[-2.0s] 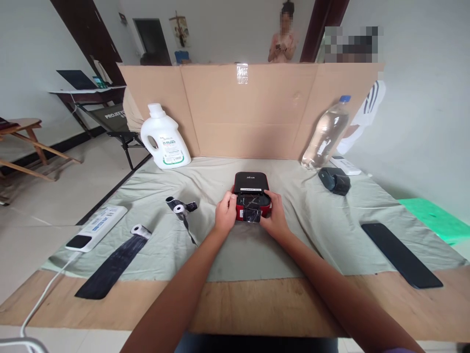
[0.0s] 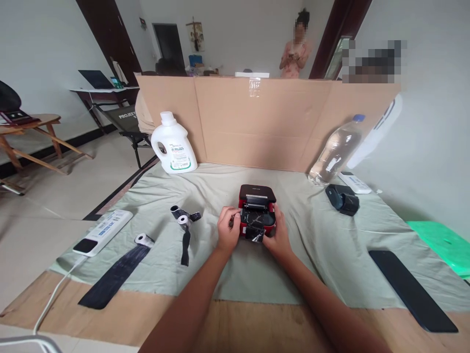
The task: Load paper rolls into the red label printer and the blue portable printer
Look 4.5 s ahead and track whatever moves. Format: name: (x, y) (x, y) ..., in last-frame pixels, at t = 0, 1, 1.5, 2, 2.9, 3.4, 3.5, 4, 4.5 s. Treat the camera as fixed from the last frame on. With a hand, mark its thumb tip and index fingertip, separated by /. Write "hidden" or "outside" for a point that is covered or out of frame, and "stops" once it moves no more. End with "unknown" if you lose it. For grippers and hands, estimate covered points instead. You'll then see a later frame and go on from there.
red and black label printer: (257, 214) (252, 209) (253, 206) (254, 205) (246, 208) (248, 207) (248, 208) (256, 202) (254, 203)
black paper roll with short tail: (256, 220) (251, 203) (205, 201) (171, 208) (152, 213) stops
black paper roll with long tail: (144, 242) (144, 242) (144, 242) (144, 242) (144, 242) (149, 241) (153, 238) (219, 202) (256, 203)
left hand: (236, 213)/(242, 212) (236, 212)/(241, 211) (240, 213)/(243, 215) (241, 210)/(243, 210) (236, 212)/(240, 211) (237, 213)/(241, 211) (237, 213)/(241, 211) (238, 214)/(242, 209) (246, 226)/(243, 212)
right hand: (261, 228)/(273, 203) (255, 207)/(255, 207) (204, 197)/(194, 194) (163, 209)/(170, 207) (152, 217)/(150, 206) (149, 247)/(142, 244) (155, 243)/(147, 239) (223, 202)/(221, 195) (260, 199)/(252, 196)

